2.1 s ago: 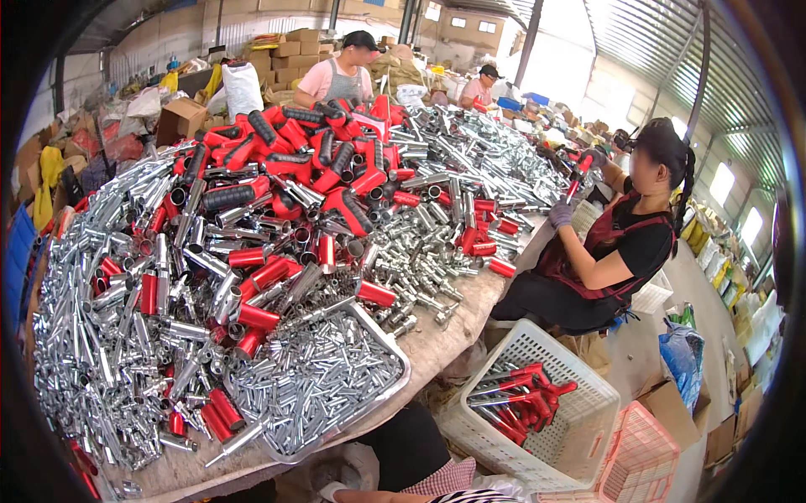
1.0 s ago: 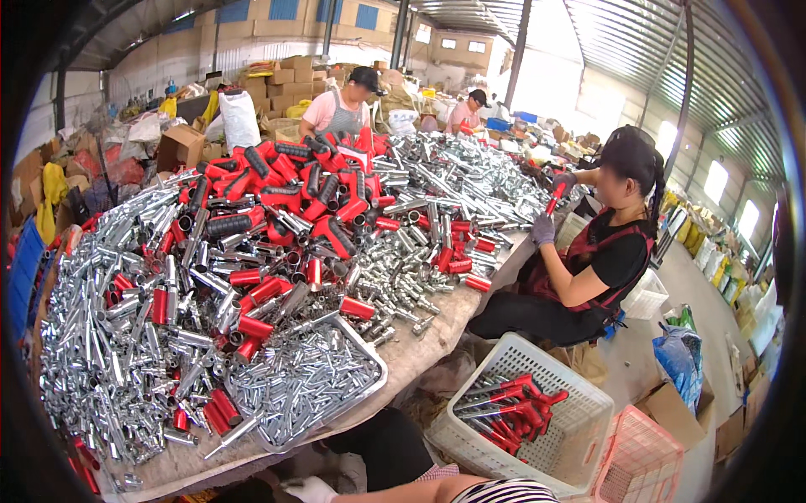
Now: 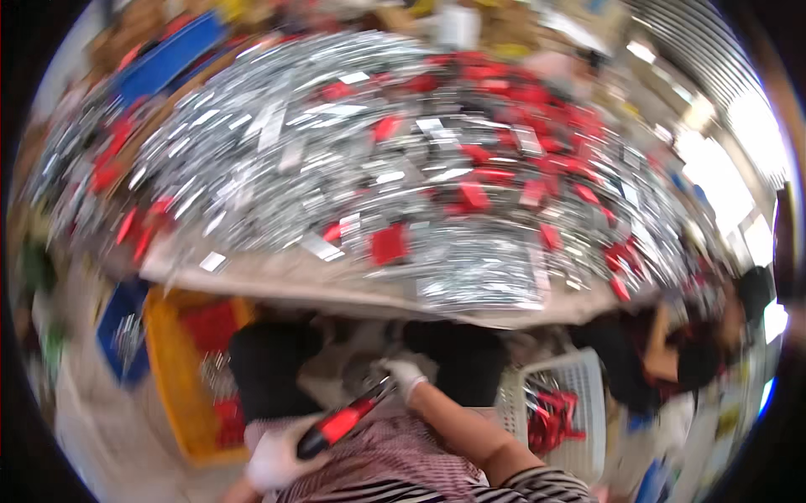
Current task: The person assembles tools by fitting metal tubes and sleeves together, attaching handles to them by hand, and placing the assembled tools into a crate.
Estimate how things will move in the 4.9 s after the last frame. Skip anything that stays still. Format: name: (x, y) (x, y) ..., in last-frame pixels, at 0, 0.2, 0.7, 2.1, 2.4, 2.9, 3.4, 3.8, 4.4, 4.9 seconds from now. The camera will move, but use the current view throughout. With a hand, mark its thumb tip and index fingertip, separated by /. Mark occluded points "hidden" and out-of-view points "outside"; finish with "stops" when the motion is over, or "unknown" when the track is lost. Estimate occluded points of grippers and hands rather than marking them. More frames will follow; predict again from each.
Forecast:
assembled tool with red pistol grip: (346, 419) (344, 411) (198, 413) (202, 395) (214, 392) (217, 395) (199, 389) stops
left hand: (330, 453)/(321, 418) (318, 451)/(299, 416) (152, 448)/(170, 423) (215, 432)/(213, 424) (226, 430)/(218, 423) (230, 437)/(226, 435) (189, 419)/(186, 416) (240, 359)/(239, 335) (301, 258)/(312, 236) (369, 292)/(374, 266)
right hand: (381, 357)/(370, 362) (373, 337)/(365, 343) (284, 403)/(270, 382) (293, 373)/(292, 361) (308, 381)/(307, 370) (309, 388)/(307, 377) (332, 394)/(326, 382) (367, 370)/(360, 356) (375, 325)/(350, 327) (388, 348)/(387, 332)

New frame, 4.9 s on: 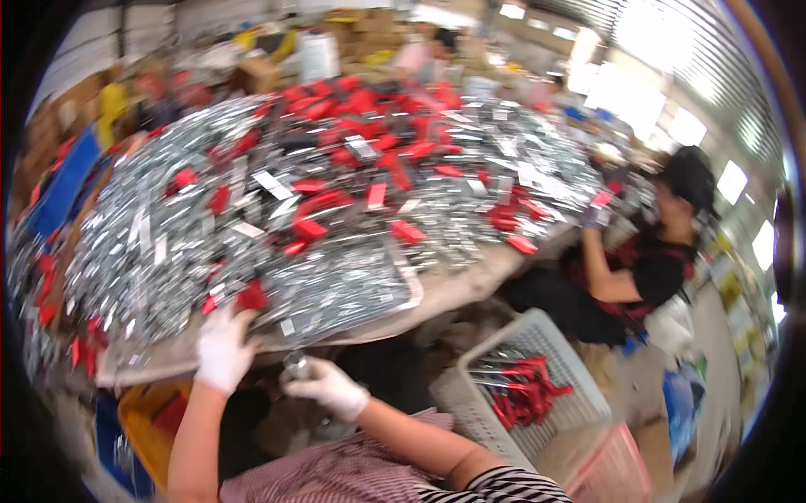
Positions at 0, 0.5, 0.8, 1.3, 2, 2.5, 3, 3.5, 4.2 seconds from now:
metal tube with protruding rod: hidden (265, 358) (238, 413) (229, 425) (219, 431) (235, 431) (189, 434) (206, 433) (205, 436)
short metal sleeve: (297, 366) (300, 355) (285, 402) (272, 407) (262, 437) (262, 434) (263, 432) hidden hidden
left hand: (257, 342)/(251, 318) (239, 375)/(239, 360) (209, 410)/(209, 382) (206, 420)/(220, 410) (204, 426)/(219, 421) (237, 437)/(243, 426) (158, 425)/(169, 418) (162, 421)/(158, 403) (169, 394)/(171, 376)
right hand: (286, 386)/(283, 372) (279, 368)/(277, 352) (271, 425)/(261, 404) (260, 429)/(250, 412) (265, 446)/(262, 428) (258, 449)/(264, 447) (252, 425)/(253, 414) (275, 257)/(278, 255) (227, 389)/(217, 364)

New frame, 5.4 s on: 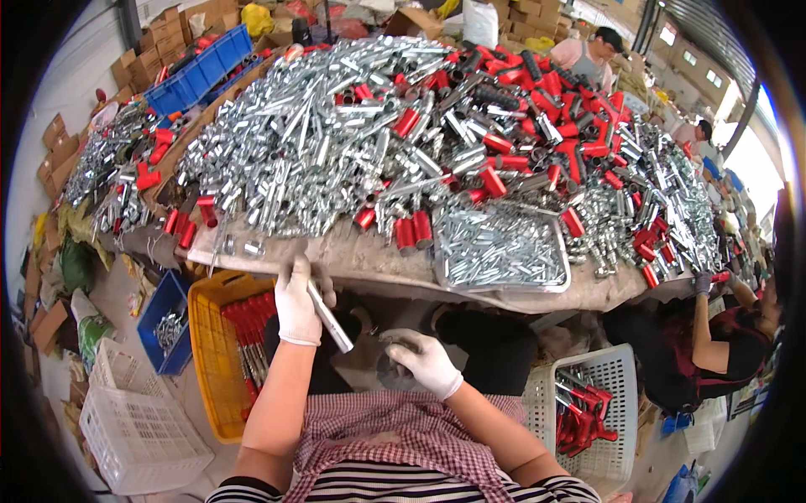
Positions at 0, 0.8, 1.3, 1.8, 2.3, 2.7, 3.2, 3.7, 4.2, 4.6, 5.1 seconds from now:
metal tube with protruding rod: (327, 314) (385, 334) (353, 348) (346, 351) (327, 319) (335, 340) hidden hidden hidden hidden hidden
short metal sleeve: hidden (349, 305) (317, 313) (309, 315) (269, 302) (289, 318) (318, 336) (314, 333) (298, 335) (287, 331) (268, 323)
slotted metal outer tube: hidden hidden hidden (461, 108) (417, 311) (385, 363) (366, 372) (365, 377) (347, 380) (336, 374) (325, 360)
left hand: (302, 254)/(307, 247) (362, 312)/(344, 274) (333, 321)/(303, 279) (324, 323)/(300, 282) (272, 304)/(257, 276) (299, 326)/(287, 288) (302, 302)/(325, 328) (299, 304)/(322, 318) (282, 310)/(305, 324) (270, 308)/(292, 319) (254, 302)/(271, 310)
right hand: (388, 347)/(381, 338) (403, 330)/(378, 322) (479, 128)/(479, 128) (464, 127)/(474, 115) (442, 312)/(436, 300) (406, 380)/(406, 369) (358, 381)/(368, 372) (448, 252)/(450, 250) (404, 243)/(406, 241) (376, 250)/(381, 247) (351, 354)/(348, 346)

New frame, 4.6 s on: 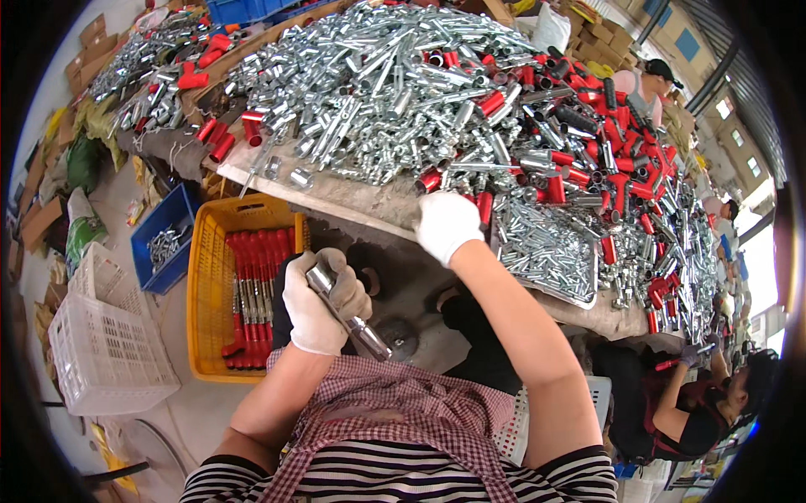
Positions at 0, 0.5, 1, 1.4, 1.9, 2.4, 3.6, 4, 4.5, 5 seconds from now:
short metal sleeve: (324, 280) (304, 267) (336, 283) (334, 270) (366, 295) (326, 266) (224, 130) (212, 133) (231, 90) hidden
slotted metal outer tube: (368, 338) (360, 321) (396, 330) (387, 319) (382, 330) (389, 305) hidden hidden (232, 160) hidden
bunch of red sleeves: (217, 138) (217, 138) (217, 138) (217, 138) (217, 138) (217, 138) (217, 138) (215, 120) (250, 80) (503, 162)
red sleeves with metal tubes: (252, 127) (252, 127) (252, 127) (252, 127) (252, 127) (252, 127) (247, 127) (239, 129) (290, 84) (509, 135)
left hand: (309, 250)/(335, 269) (291, 240)/(314, 254) (324, 254)/(346, 264) (323, 238)/(350, 246) (358, 265)/(379, 273) (318, 251)/(368, 271) (227, 142)/(220, 120) (222, 139)/(211, 122) (265, 91)/(262, 82) (487, 182)/(486, 147)
right hand: (425, 218)/(429, 216) (388, 320)/(388, 311) (422, 294)/(416, 293) (399, 333)/(407, 328) (394, 332)/(404, 318) (399, 320)/(402, 292) (249, 133)/(257, 119) (231, 136)/(239, 122) (291, 94)/(303, 76) (521, 143)/(507, 123)

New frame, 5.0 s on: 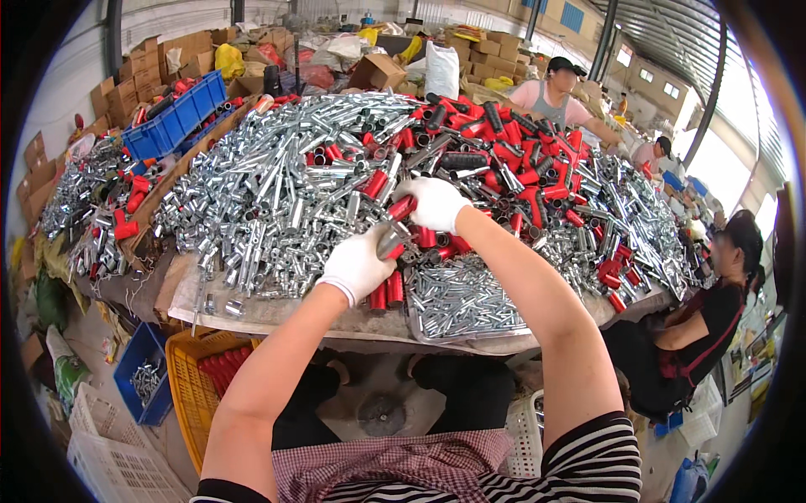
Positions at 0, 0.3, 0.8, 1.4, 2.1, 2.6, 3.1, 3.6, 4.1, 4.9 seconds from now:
short metal sleeve: hidden hidden hidden (239, 299) (283, 426) (282, 410) (286, 415) (284, 422) (290, 422) (297, 393)
slotted metal outer tube: hidden hidden hidden (292, 325) (367, 405) (343, 410) (352, 417) (375, 413) (361, 426) (350, 416)
bunch of red sleeves: (392, 243) (383, 269) (369, 278) (352, 297) stops
red sleeve with white lettering: hidden hidden (429, 204) (396, 374) (398, 373) (383, 406) (391, 414) (412, 379) (400, 421) (386, 420)
left hand: (391, 261)/(382, 228) (385, 278)/(377, 244) (362, 296)/(350, 259) (270, 282)/(259, 271) (326, 412)/(335, 402) (309, 398)/(329, 394) (320, 411)/(339, 407) (326, 414)/(339, 410) (336, 426)/(352, 420) (253, 366)/(308, 392)
right hand: (415, 209)/(397, 195) (418, 181)/(399, 169) (429, 184)/(432, 180) (416, 350)/(402, 336) (425, 354)/(407, 342) (399, 391)/(395, 410) (383, 431)/(382, 374) (442, 368)/(414, 345) (396, 442)/(381, 417) (371, 436)/(362, 420)

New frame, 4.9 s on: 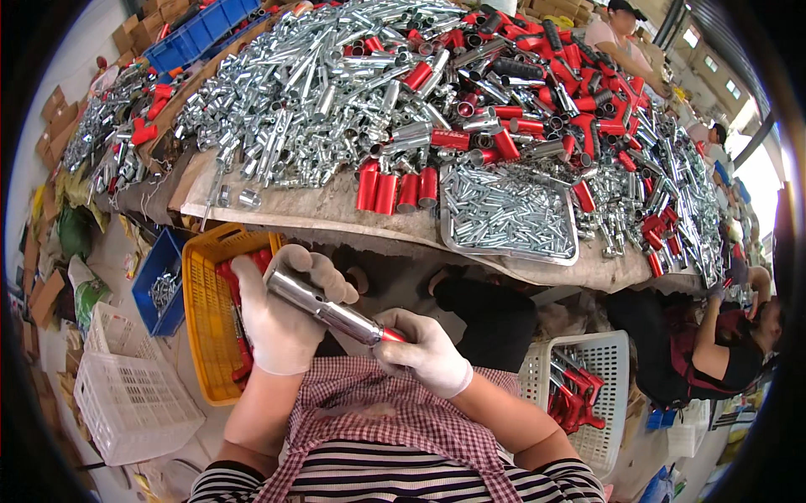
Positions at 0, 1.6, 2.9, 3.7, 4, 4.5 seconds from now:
short metal sleeve: (292, 289) (276, 304) (258, 284) (276, 260) (260, 281) (249, 306)
slotted metal outer tube: (353, 326) (338, 295) (315, 268) (313, 255) (299, 276) (306, 296)
red sleeve with white lettering: (394, 337) (385, 291) (367, 253) (354, 243) (339, 264) (361, 282)
dark coil spring: hidden hidden hidden (398, 229) (381, 254) (417, 270)
red and black pistol handle: hidden hidden hidden (530, 64) (509, 83) (501, 246)
left hand: (246, 253)/(306, 290) (326, 294)/(346, 285) (274, 258)/(321, 247) (276, 236)/(313, 228) (269, 255)/(302, 249) (261, 283)/(302, 274)
right hand: (374, 354)/(368, 334) (529, 214)/(527, 205) (420, 229)/(413, 219) (498, 74)/(514, 64) (496, 102)/(496, 86) (546, 220)/(517, 205)

